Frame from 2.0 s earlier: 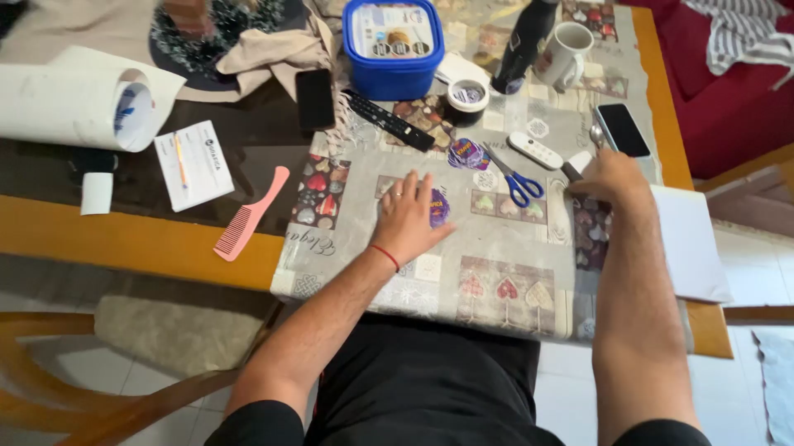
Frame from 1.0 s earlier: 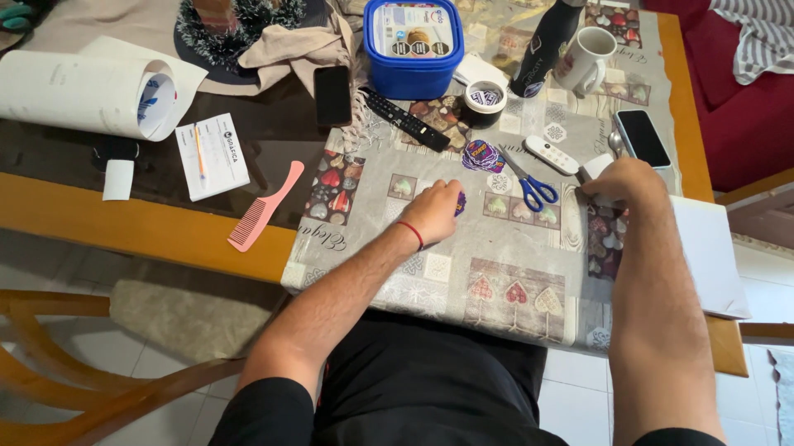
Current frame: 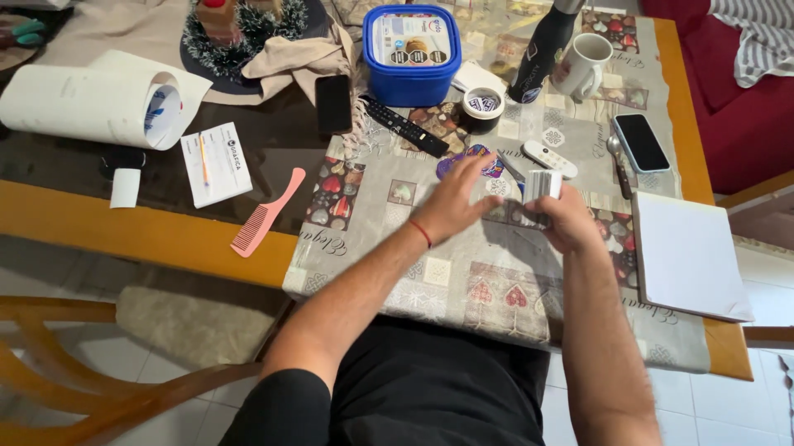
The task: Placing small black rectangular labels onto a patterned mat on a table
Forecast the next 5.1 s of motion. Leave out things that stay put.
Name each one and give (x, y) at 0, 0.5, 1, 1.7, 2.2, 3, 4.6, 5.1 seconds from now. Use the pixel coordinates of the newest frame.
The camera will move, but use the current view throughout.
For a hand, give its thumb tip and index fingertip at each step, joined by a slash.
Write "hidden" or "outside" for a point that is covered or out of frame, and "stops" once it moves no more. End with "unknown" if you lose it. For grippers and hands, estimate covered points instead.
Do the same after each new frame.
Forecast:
stack of black labels: (541, 187) (513, 241) (508, 247) (506, 247) (506, 246) (511, 257) (502, 250) (505, 252)
white-backed stack of labels: hidden hidden (536, 246) (586, 227) (607, 223) (606, 241) stops
left hand: (503, 201)/(497, 158) (519, 278)/(516, 195) (521, 287)/(517, 204) (519, 283)/(514, 208) (523, 279)/(516, 207) (517, 281)/(519, 222) (522, 276)/(512, 215) (527, 274)/(521, 214)
right hand: (527, 205)/(530, 196) (504, 246)/(496, 233) (505, 243)/(506, 239) (556, 238)/(588, 227) (587, 231)/(621, 227) (510, 262)/(510, 232) (604, 323)/(586, 275) (688, 374)/(688, 304)

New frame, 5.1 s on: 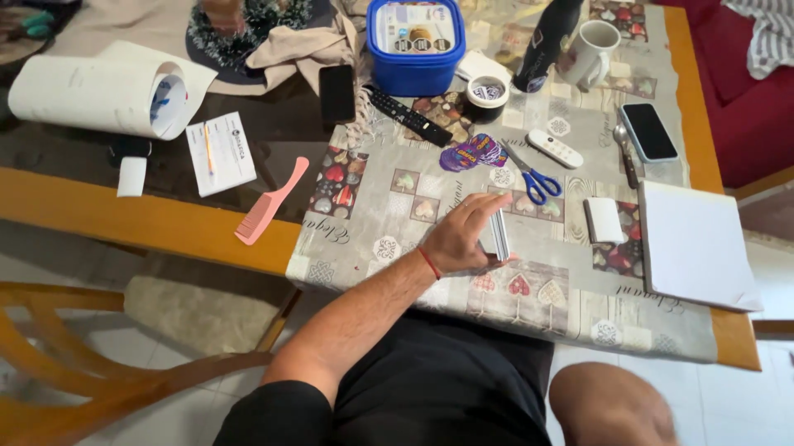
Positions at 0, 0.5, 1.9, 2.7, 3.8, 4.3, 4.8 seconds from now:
stack of black labels: (498, 235) (481, 203) (502, 197) (502, 196) (500, 198) (495, 200) (495, 203)
black rectangular label: hidden hidden (447, 180) (416, 179) hidden hidden hidden
left hand: (520, 257)/(512, 196) (497, 218)/(484, 172) (440, 174)/(443, 165) (422, 170)/(412, 157) (412, 171)/(409, 163) (411, 180)/(404, 169) (464, 209)/(455, 196)
right hand: (677, 357)/(678, 285) (466, 212)/(474, 195) (483, 200)/(483, 190) (478, 204)/(485, 196) (481, 204)/(478, 197) (474, 208)/(480, 200) (459, 215)/(476, 203)

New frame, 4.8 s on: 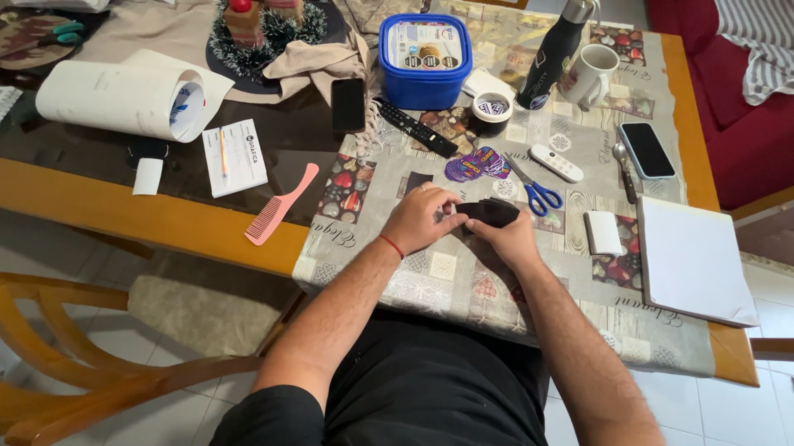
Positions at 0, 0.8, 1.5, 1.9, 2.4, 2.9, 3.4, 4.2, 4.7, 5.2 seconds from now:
black rectangular label: (469, 211) (421, 190) (421, 190) (419, 180) (419, 180) hidden hidden hidden hidden hidden
black rectangular label: hidden hidden hidden hidden (470, 211) (424, 193) (422, 191) (421, 177) hidden hidden
black rectangular label: hidden hidden hidden hidden hidden hidden hidden (457, 197) (421, 191) (424, 185)
left hand: (466, 216)/(457, 204) (416, 178)/(409, 167) (417, 187)/(406, 174) (459, 207)/(447, 193) (461, 213)/(455, 208) (420, 184)/(417, 178) (421, 186)/(415, 185) (448, 197)/(444, 193) (411, 182)/(405, 173) (444, 196)/(437, 190)
right hand: (461, 223)/(477, 211) (481, 211)/(477, 203) (483, 216)/(480, 208) (466, 224)/(477, 215) (460, 226)/(474, 217) (480, 216)/(478, 210) (474, 219)/(483, 210) (471, 212)/(481, 210) (478, 219)/(476, 214) (469, 222)/(481, 212)

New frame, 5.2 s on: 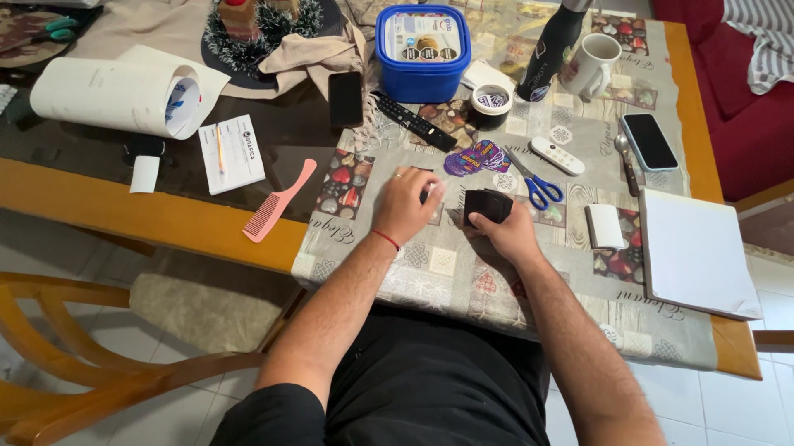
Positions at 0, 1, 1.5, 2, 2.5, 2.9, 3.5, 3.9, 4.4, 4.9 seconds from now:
stack of black labels: (489, 207) (494, 206) (491, 206) (494, 205) (535, 193) (524, 193) (507, 200) (531, 193) (525, 195) (514, 197)
black rectangular label: hidden hidden hidden hidden hidden hidden (486, 197) (475, 195) (466, 202) (467, 206)
left hand: (443, 191)/(436, 186) (418, 176)/(414, 161) (419, 188)/(408, 174) (448, 193)/(443, 192) (470, 191)/(470, 183) (465, 195)/(461, 184) (491, 203)/(484, 176) (474, 190)/(475, 169) (471, 199)/(469, 178) (475, 193)/(468, 179)
right hand: (469, 217)/(481, 208) (472, 207)/(474, 209) (481, 211)/(478, 205) (469, 211)/(484, 203) (510, 188)/(511, 185) (505, 193)/(510, 185) (480, 203)/(498, 198) (512, 191)/(518, 192) (506, 197)/(513, 184) (495, 199)/(506, 195)

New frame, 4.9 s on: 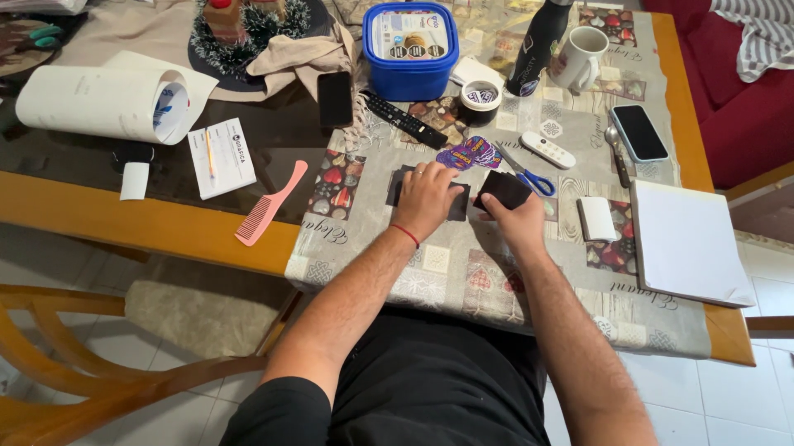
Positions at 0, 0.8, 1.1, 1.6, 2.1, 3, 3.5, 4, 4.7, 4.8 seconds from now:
black rectangular label: hidden hidden hidden hidden hidden hidden hidden (476, 194) (460, 202) (460, 201)
left hand: (465, 189)/(457, 175) (464, 188)/(466, 172) (463, 187)/(469, 174) (457, 196)/(458, 177) (477, 195)/(468, 175) (460, 187)/(461, 179) (460, 185)/(455, 184) (473, 193)/(459, 201) (455, 195)/(442, 195) (454, 195)/(442, 195)
right hand: (484, 195)/(496, 190) (476, 196)/(488, 191) (500, 190)/(500, 179) (491, 189)/(498, 185) (474, 198)/(493, 193) (494, 195)/(494, 178) (482, 199)/(492, 192) (470, 204)/(486, 197) (488, 191)/(492, 184) (487, 192)/(492, 187)

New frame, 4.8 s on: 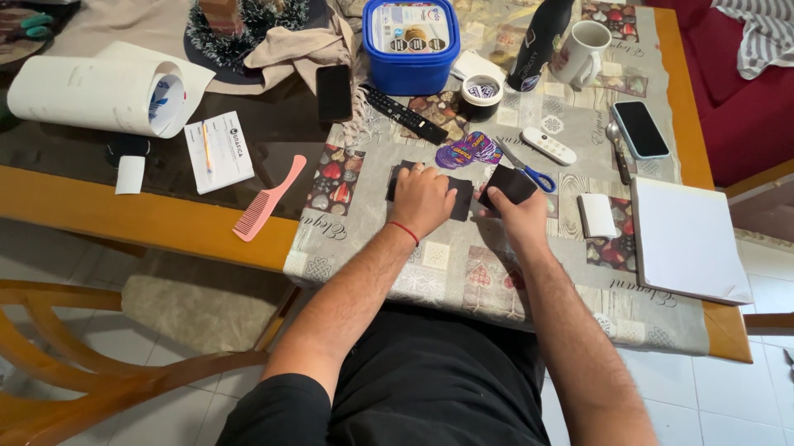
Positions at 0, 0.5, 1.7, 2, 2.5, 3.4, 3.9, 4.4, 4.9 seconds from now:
stack of black labels: (510, 186) (500, 190) (542, 195) (553, 201) (578, 201) (560, 199) (580, 199) (572, 200) (558, 202)
black rectangular label: hidden hidden hidden hidden hidden hidden (525, 197) (514, 209) (516, 201)
left hand: (455, 192)/(442, 192) (467, 182)/(457, 186) (467, 193)/(460, 192) (514, 199)/(509, 189) (514, 199)/(518, 184) (528, 207)/(521, 195) (515, 206)/(504, 211) (507, 216)/(498, 211) (526, 212)/(513, 210)
right hand: (487, 189)/(493, 184) (473, 198)/(493, 193) (518, 196)/(524, 189) (527, 205)/(542, 201) (573, 188)/(563, 191) (536, 201)/(545, 199) (558, 190)/(565, 197) (554, 200)/(556, 184) (534, 204)/(544, 202)

